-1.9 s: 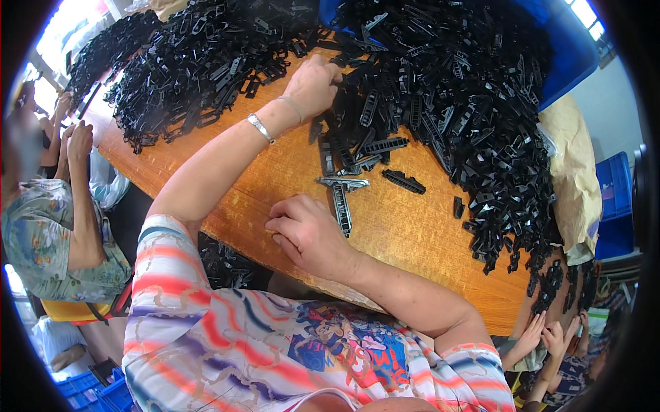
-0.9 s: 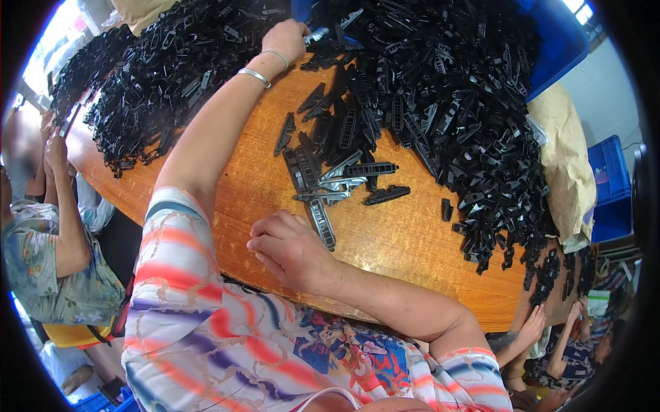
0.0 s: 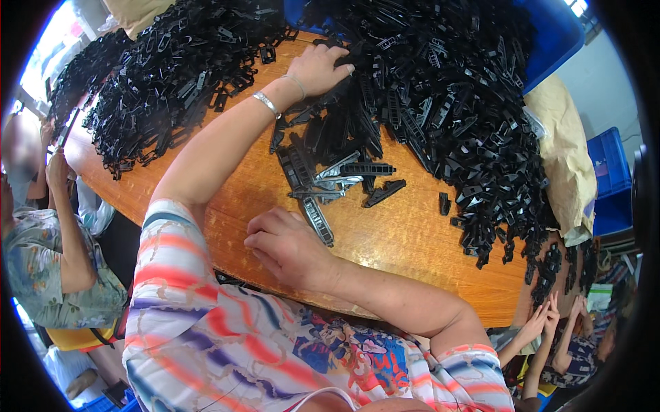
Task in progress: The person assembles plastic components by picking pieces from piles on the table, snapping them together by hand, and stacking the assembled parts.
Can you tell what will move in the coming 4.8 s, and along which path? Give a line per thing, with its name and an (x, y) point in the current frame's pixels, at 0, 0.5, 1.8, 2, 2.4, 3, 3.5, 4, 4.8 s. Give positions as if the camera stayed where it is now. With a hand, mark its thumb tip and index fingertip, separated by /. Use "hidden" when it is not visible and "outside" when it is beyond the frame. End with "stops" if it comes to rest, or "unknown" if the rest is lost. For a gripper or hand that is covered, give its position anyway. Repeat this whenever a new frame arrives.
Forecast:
bunch of long black plastic clip pieces: (330, 122) (324, 140) (321, 151) (331, 148) (353, 178) (346, 166) stops
long black plastic clip piece: hidden hidden hidden hidden hidden (344, 227) (323, 244) (329, 249) (324, 269)
small black plastic cap: hidden hidden hidden hidden hidden hidden hidden (429, 229) (380, 267)
left hand: (349, 69)/(344, 50) (339, 39)/(340, 26) (284, 122)/(282, 100) (311, 133)/(304, 107) (319, 192)/(321, 158) (333, 246)/(335, 240) (322, 253)/(315, 248) (312, 256)/(335, 248) (307, 270)/(309, 256)

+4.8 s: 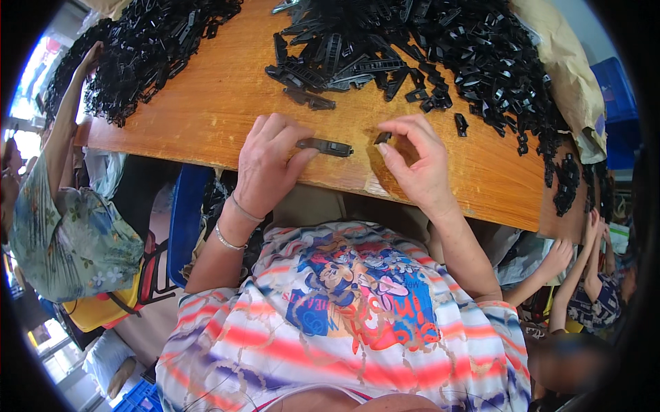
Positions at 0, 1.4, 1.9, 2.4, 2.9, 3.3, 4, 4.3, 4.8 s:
long black plastic clip piece: (310, 100) (310, 100) (302, 102) (309, 139) (285, 126) (293, 128) hidden hidden hidden
small black plastic cap: hidden (426, 105) (451, 109) (383, 150) (332, 120) (322, 124) hidden hidden hidden
long black plastic clip piece: (286, 79) (286, 79) (286, 79) (286, 79) (286, 79) (286, 79) (286, 79) (281, 84) (306, 127)
left hand: (308, 152)/(307, 134) (222, 172)/(222, 158) (306, 112)/(312, 92) (315, 146)/(318, 132) (286, 135)/(283, 120) (292, 136)/(288, 125) (269, 90)/(272, 69) (276, 88)/(273, 72) (293, 135)/(295, 121)
right hand: (385, 148)/(384, 132) (432, 111)/(428, 98) (444, 113)/(445, 99) (381, 159)/(374, 139) (331, 132)/(322, 114) (322, 132)/(317, 117) (423, 106)/(415, 90) (429, 102)/(413, 91) (430, 96)/(419, 86)

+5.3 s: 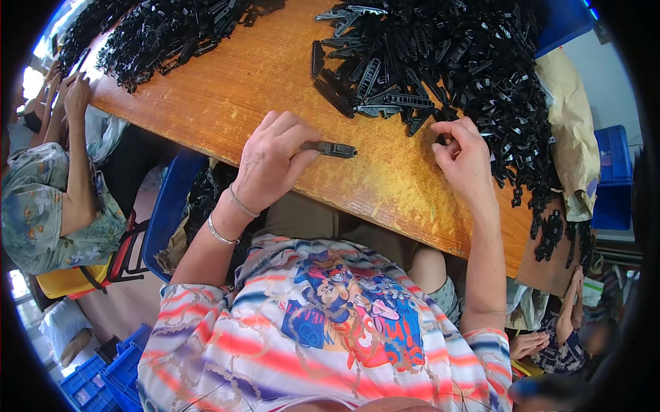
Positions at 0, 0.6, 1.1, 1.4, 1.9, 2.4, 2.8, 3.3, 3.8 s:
long black plastic clip piece: (330, 149) (333, 148) (323, 147) (248, 178) hidden hidden hidden hidden hidden
small black plastic cap: (441, 140) (366, 153) (336, 147) hidden hidden hidden hidden hidden hidden
long black plastic clip piece: (333, 98) (333, 98) (333, 98) (333, 98) (335, 108) (341, 154) (340, 150) (291, 171) hidden
small black plastic cap: hidden (447, 162) (447, 162) (448, 161) (448, 161) (406, 172) (366, 153) (307, 177) hidden
left hand: (307, 154)/(312, 140) (315, 153)/(319, 139) (315, 152)/(316, 141) (228, 166)/(236, 147) (347, 119)/(334, 103) (327, 158)/(334, 139) (321, 155)/(322, 141) (272, 169)/(277, 155) (336, 100)/(343, 89)
right hand: (438, 148)/(437, 132) (367, 163)/(365, 146) (340, 158)/(336, 145) (423, 172)/(418, 155) (453, 168)/(449, 154) (410, 179)/(411, 166) (368, 164)/(367, 152) (353, 179)/(355, 171) (461, 171)/(473, 161)

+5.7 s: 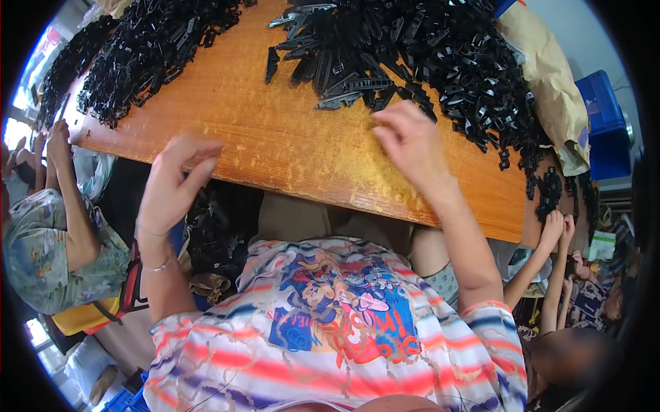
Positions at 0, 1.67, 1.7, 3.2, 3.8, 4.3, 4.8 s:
long black plastic clip piece: (338, 101) (329, 135) (328, 138) hidden hidden hidden hidden
long black plastic clip piece: (365, 84) (365, 84) (365, 84) (337, 124) (323, 143) (313, 141) hidden
small black plastic cap: hidden hidden hidden (387, 130) (357, 141) (331, 140) hidden
left hand: (210, 165)/(216, 150) (315, 141)/(317, 130) (316, 142)/(317, 130) (335, 131)/(336, 115) (315, 150)/(315, 137) (307, 148)/(305, 138) (355, 130)/(345, 112)
right hand: (376, 133)/(377, 118) (351, 145)/(345, 128) (347, 145)/(342, 129) (375, 145)/(379, 127) (354, 153)/(359, 138) (328, 153)/(335, 142) (445, 113)/(437, 99)

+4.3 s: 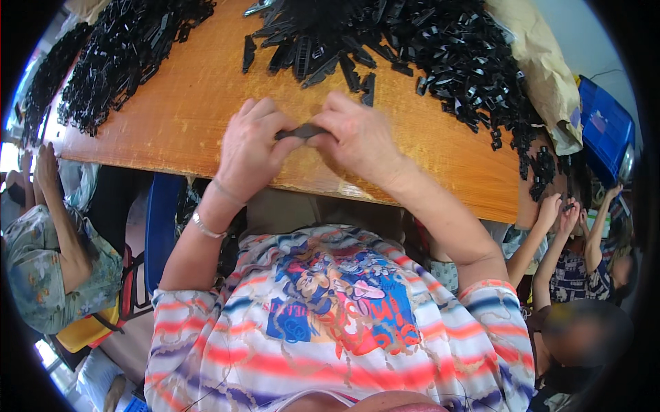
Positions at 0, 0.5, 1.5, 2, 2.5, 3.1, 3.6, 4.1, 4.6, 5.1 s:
long black plastic clip piece: (368, 89) (368, 89) (334, 125) (329, 124) hidden hidden hidden hidden hidden hidden
small black plastic cap: (422, 85) (427, 90) (366, 124) (346, 122) hidden hidden hidden hidden hidden hidden
long black plastic clip piece: (321, 72) (321, 72) (321, 72) (321, 72) (321, 72) (327, 105) (334, 115) (326, 107) (263, 146) hidden
small black plastic cap: hidden hidden hidden hidden (407, 70) (372, 113) (369, 116) (342, 100) (280, 145) hidden
left hand: (291, 140)/(288, 130) (341, 117)/(330, 99) (326, 133)/(321, 122) (325, 131)/(320, 121) (295, 98)/(294, 78) (312, 116)/(313, 104) (320, 123)/(317, 111) (314, 116)/(312, 104) (249, 155)/(249, 140) (347, 76)/(362, 60)
right hand: (313, 143)/(320, 132) (436, 95)/(428, 81) (366, 135)/(366, 122) (350, 134)/(345, 119) (407, 77)/(405, 64) (364, 126)/(369, 106) (364, 126)/(366, 111) (347, 109)/(345, 96) (342, 146)/(341, 131) (437, 103)/(442, 95)

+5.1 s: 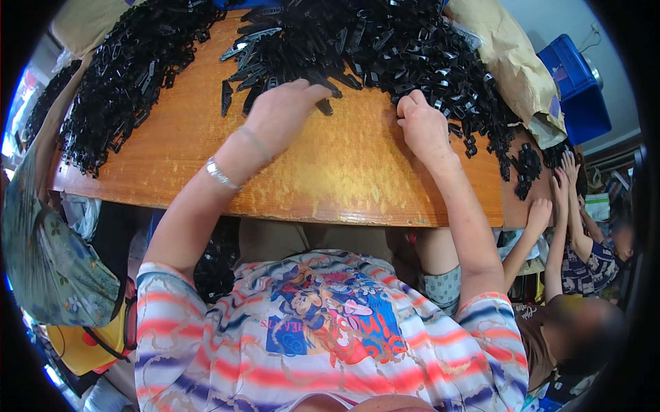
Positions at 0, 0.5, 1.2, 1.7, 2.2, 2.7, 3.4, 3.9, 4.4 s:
long black plastic clip piece: (322, 103) (322, 123) (312, 151) (309, 150) (306, 150) hidden hidden hidden hidden
small black plastic cap: (402, 111) (350, 108) (345, 138) (331, 145) (317, 149) hidden hidden hidden hidden
long black plastic clip piece: hidden hidden hidden (264, 101) (264, 101) (264, 101) (268, 120) (264, 118) (287, 150)
small black plastic cap: hidden hidden (355, 109) (355, 109) (355, 109) (355, 110) (344, 139) (361, 148) (362, 148)
left hand: (310, 109)/(322, 92) (321, 129)/(319, 119) (297, 161)/(299, 145) unknown
right hand: (403, 121)/(406, 113) (349, 118)/(357, 116) (341, 143)/(341, 130) (335, 154)/(327, 140) (322, 155)/(315, 145) (356, 119)/(351, 104) (350, 156)/(347, 144) (367, 156)/(361, 141) (361, 155)/(359, 142)

